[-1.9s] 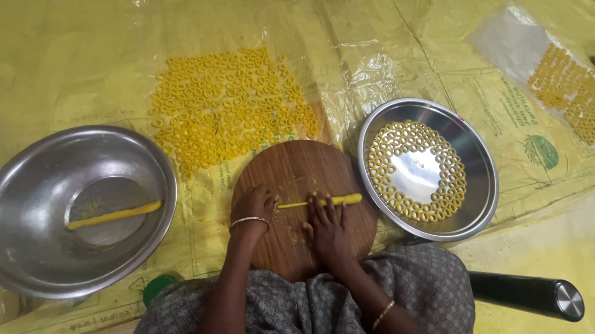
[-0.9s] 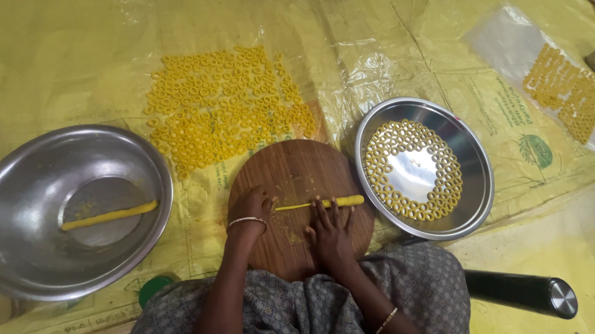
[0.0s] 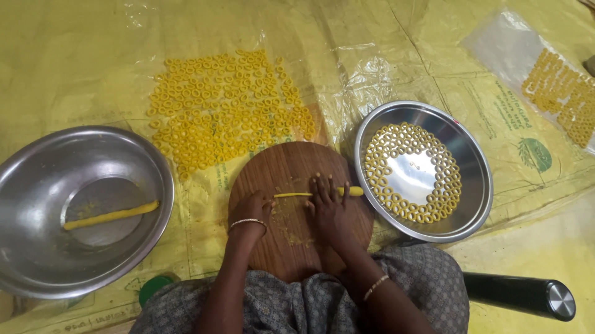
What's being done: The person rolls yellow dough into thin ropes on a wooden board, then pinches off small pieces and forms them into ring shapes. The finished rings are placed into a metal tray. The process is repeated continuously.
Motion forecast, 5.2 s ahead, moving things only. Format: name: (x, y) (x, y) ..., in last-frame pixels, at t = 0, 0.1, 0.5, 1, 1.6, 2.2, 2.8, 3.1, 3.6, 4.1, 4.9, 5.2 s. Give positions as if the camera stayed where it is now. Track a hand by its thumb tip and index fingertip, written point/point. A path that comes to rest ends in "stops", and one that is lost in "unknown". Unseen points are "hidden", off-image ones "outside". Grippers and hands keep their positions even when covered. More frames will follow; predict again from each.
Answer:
yellow dough rope: (330, 192) (330, 197) (330, 193) (332, 203) stops
left hand: (273, 203)/(266, 204) (273, 203)/(266, 202) (271, 204)/(265, 203) (279, 212)/(284, 202) (301, 209)/(298, 210) (302, 204)/(297, 205) (274, 203)/(277, 197) (271, 187)/(271, 180) (271, 186)/(270, 180) (271, 186)/(271, 179) (274, 186)/(272, 182) (265, 187)/(265, 182)
right hand: (307, 201)/(314, 176) (310, 217)/(316, 191) (309, 197)/(316, 173) (335, 205)/(336, 189) (304, 223)/(303, 218) (304, 230)/(300, 220) (291, 231)/(294, 205) (285, 220)/(289, 193) (276, 227)/(286, 200) (272, 232)/(279, 203) (271, 233)/(272, 209) (299, 201)/(298, 184)

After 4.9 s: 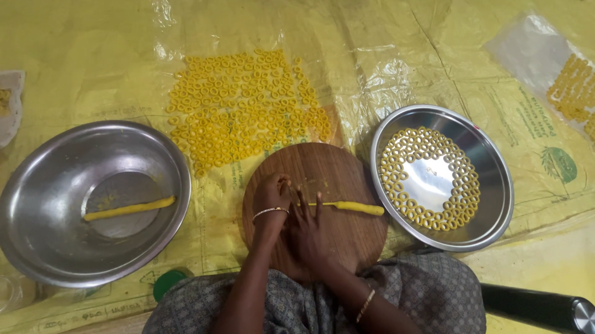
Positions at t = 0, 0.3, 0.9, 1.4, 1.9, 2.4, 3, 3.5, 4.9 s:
yellow dough rope: (344, 205) (345, 204) (346, 204) (346, 203) (356, 203) (357, 203) (365, 205) stops
left hand: (287, 182)/(285, 178) (278, 182)/(279, 177) (305, 207)/(301, 207) (311, 204)/(305, 208) (313, 200)/(312, 202) (315, 200)/(314, 202) (314, 208)/(314, 203) (310, 208)/(310, 198) (313, 201)/(312, 199)
right hand: (283, 228)/(285, 204) (312, 198)/(312, 181) (311, 223)/(309, 217) (318, 222)/(315, 218) (330, 209)/(328, 198) (328, 208)/(323, 202) (324, 210)/(323, 197) (325, 211)/(320, 201) (323, 201)/(318, 198)

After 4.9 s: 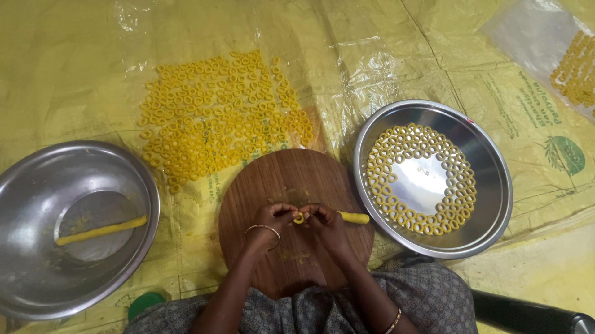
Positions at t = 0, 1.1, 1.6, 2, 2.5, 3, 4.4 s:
small yellow dough ring: (298, 218) (301, 219) (300, 217) (300, 217) (306, 212) (304, 210) (440, 169)
left hand: (296, 214)/(297, 212) (295, 211)/(298, 208) (295, 212)/(297, 210) (297, 216)/(295, 213) (299, 208)/(301, 207) (300, 207)/(301, 202) (314, 211)/(310, 201)
right hand: (306, 214)/(301, 211) (309, 214)/(304, 212) (309, 213)/(303, 211) (308, 212)/(303, 209) (311, 213)/(309, 210) (313, 211)/(309, 207) (445, 170)/(453, 164)

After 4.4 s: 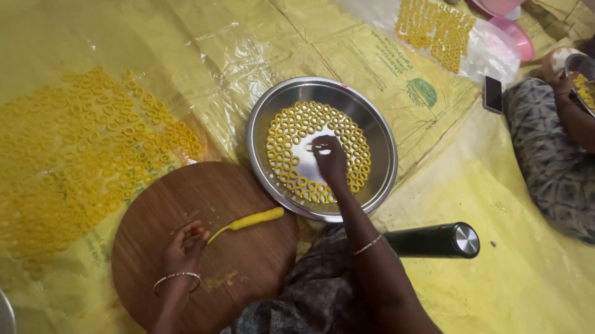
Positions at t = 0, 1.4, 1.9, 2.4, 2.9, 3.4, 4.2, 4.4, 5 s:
yellow dough rope: (249, 221) (249, 221) (249, 221) (249, 221) (249, 221) (249, 221) (224, 234) (218, 239) (185, 261)
small yellow dough ring: (310, 148) hidden (322, 156) (298, 160) (292, 173) (291, 175) hidden hidden hidden
left hand: (207, 236)/(199, 226) (196, 248)/(191, 239) (194, 248)/(190, 240) (193, 249)/(187, 239) (193, 249)/(187, 239) (193, 247)/(187, 238) (189, 261)/(180, 255) (175, 265)/(172, 261) (134, 293)/(138, 280)
right hand: (313, 147)/(318, 141) (362, 152)/(362, 150) (325, 155)/(329, 151) (304, 158)/(303, 155) (294, 172)/(294, 170) (293, 171)/(293, 169) (247, 235)/(239, 223) (239, 239)/(226, 227) (210, 261)/(193, 251)

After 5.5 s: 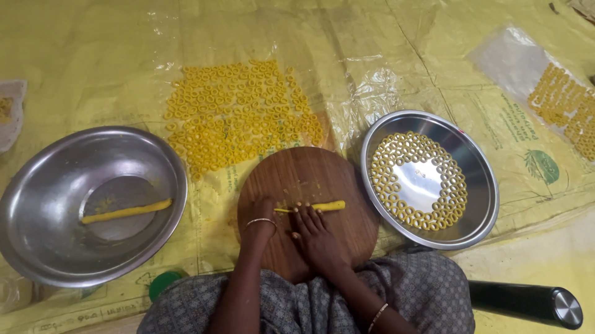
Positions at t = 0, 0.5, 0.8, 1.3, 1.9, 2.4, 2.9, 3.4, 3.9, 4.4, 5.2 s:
left hand: (271, 214)/(272, 209) (267, 197)/(265, 187) (270, 196)/(265, 188) (270, 197)/(264, 189) (273, 197)/(266, 189) (272, 199)/(266, 193) (269, 207)/(267, 197) (287, 212)/(291, 202) (299, 208)/(293, 209) stops
right hand: (293, 235)/(296, 209) (288, 212)/(289, 188) (292, 236)/(297, 210) (294, 235)/(299, 209) (295, 235)/(302, 209) (296, 230)/(304, 204) (297, 223)/(303, 197) (323, 225)/(320, 215) (301, 227)/(300, 216) (304, 225)/(300, 218) (309, 218)/(306, 212)

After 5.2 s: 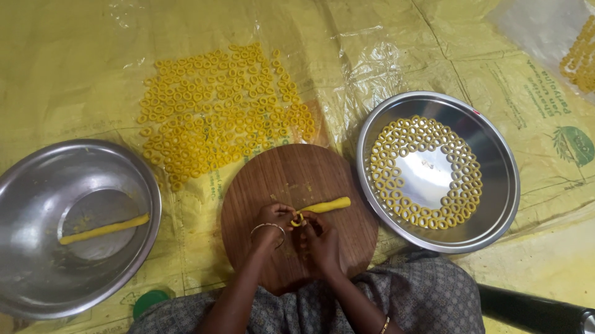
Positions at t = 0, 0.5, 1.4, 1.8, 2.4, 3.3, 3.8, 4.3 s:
yellow dough rope: (323, 207) (323, 207) (327, 203) (333, 201) stops
small yellow dough ring: hidden (295, 222) (293, 216) (288, 206) (295, 211) (299, 211) stops
left hand: (294, 211)/(294, 212) (296, 213)/(295, 214) (288, 217)/(286, 212) (287, 199)/(287, 200) (294, 202)/(296, 202) (296, 206)/(296, 203) stops
right hand: (303, 224)/(301, 216) (302, 224)/(298, 210) (299, 225)/(297, 213) (298, 221)/(298, 213) (308, 209)/(306, 204) stops

